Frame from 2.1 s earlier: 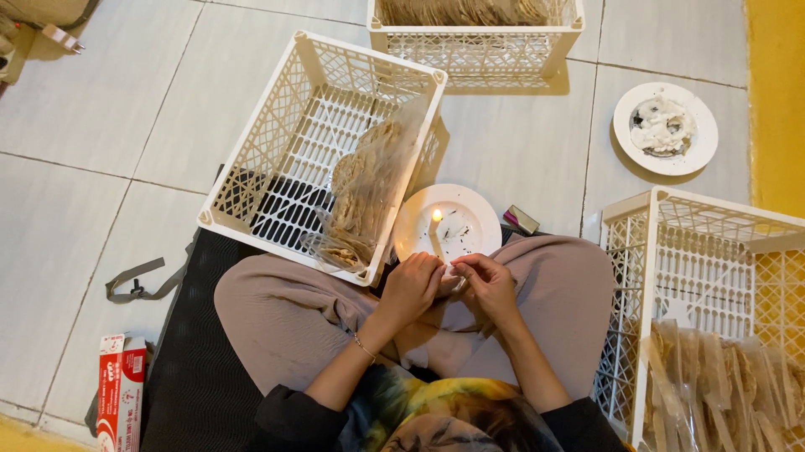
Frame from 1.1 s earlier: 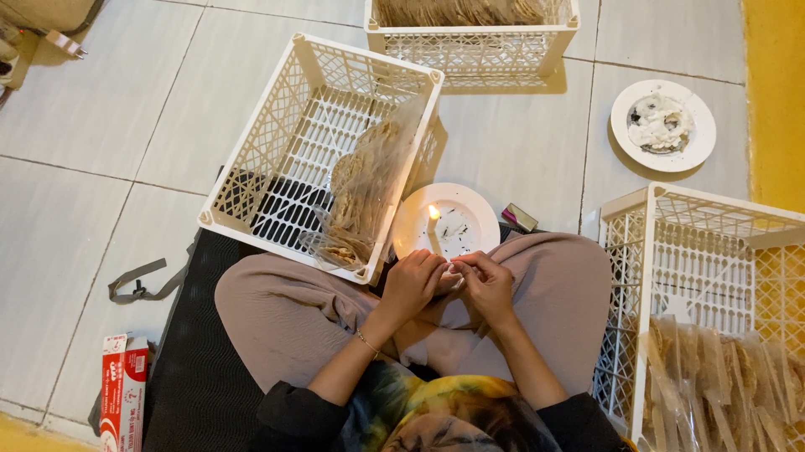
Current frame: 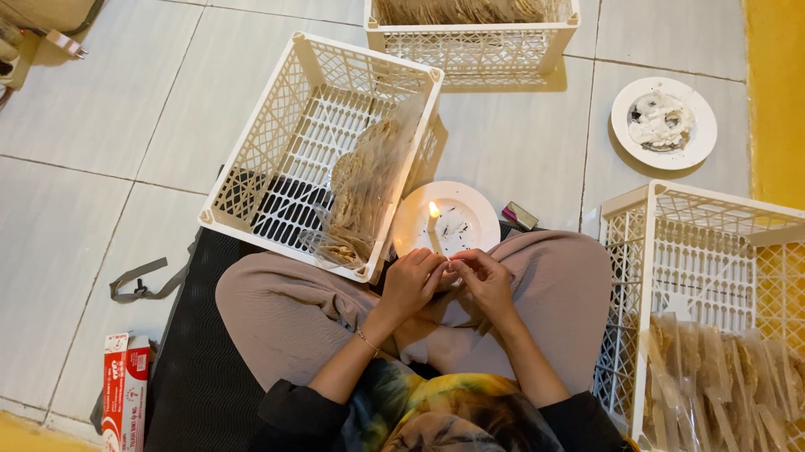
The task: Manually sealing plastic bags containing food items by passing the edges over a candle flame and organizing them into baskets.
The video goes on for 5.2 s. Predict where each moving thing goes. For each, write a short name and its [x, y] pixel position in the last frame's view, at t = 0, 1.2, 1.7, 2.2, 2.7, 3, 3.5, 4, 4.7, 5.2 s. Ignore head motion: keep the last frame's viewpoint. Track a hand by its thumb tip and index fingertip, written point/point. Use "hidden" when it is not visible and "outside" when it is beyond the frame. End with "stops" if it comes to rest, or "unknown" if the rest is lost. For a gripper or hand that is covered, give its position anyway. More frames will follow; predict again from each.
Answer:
left hand: [446, 265]/[443, 265] [443, 268]/[442, 270] [432, 261]/[432, 265] [423, 260]/[416, 263] [439, 259]/[436, 254] [450, 262]/[446, 261] [450, 267]/[448, 268] [447, 268]/[447, 268] [440, 265]/[440, 264] [433, 262]/[427, 264]
right hand: [452, 263]/[448, 260] [447, 267]/[444, 266] [464, 255]/[459, 256] [468, 251]/[462, 253] [460, 260]/[454, 261] [455, 261]/[450, 262] [453, 264]/[448, 261] [456, 262]/[449, 265] [456, 263]/[451, 266] [481, 253]/[474, 256]

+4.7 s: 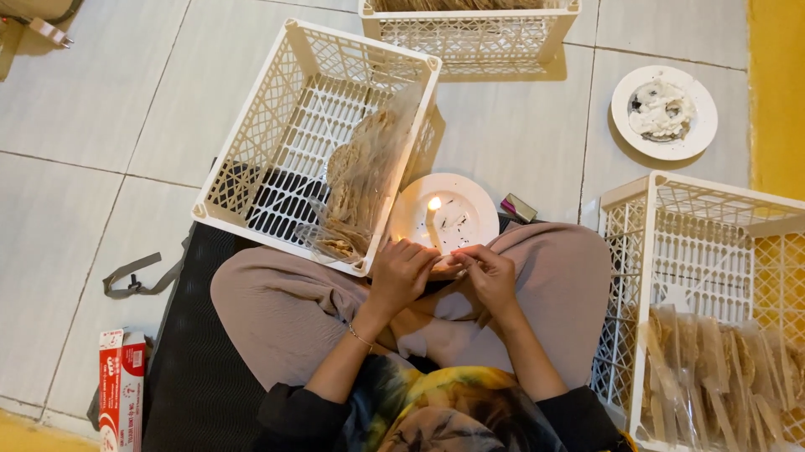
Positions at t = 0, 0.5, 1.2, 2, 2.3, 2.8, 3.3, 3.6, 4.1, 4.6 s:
left hand: [439, 256]/[439, 254] [432, 253]/[426, 255] [437, 253]/[421, 236] [433, 247]/[438, 252] [431, 246]/[437, 252] [417, 242]/[424, 247] [411, 239]/[420, 246] [396, 237]/[408, 243] [394, 250]/[408, 256] [391, 250]/[405, 256]
right hand: [455, 254]/[450, 257] [480, 243]/[473, 246] [490, 241]/[483, 245] [496, 242]/[481, 241] [484, 243]/[471, 243] [482, 247]/[463, 254] [478, 236]/[463, 251] [461, 220]/[453, 236] [448, 217]/[442, 233] [441, 218]/[437, 233]

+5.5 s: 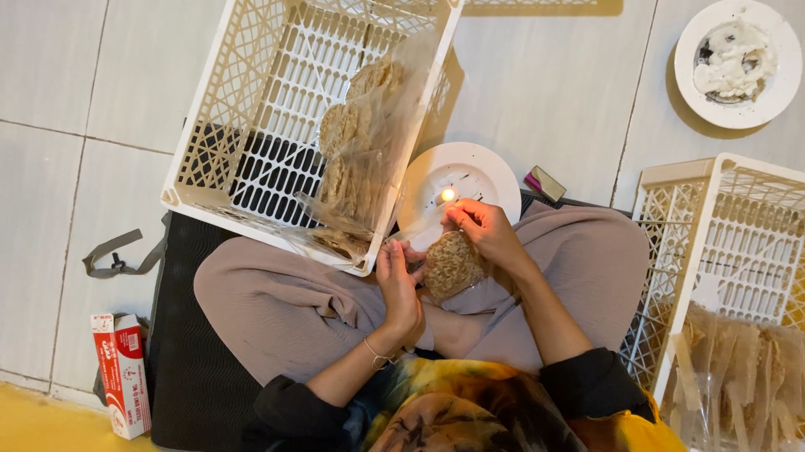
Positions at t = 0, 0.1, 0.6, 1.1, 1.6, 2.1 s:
right hand: [449, 209]/[445, 226] [448, 209]/[446, 226] [450, 207]/[447, 226] [451, 206]/[446, 224] [457, 205]/[451, 223] [472, 222]/[463, 236]

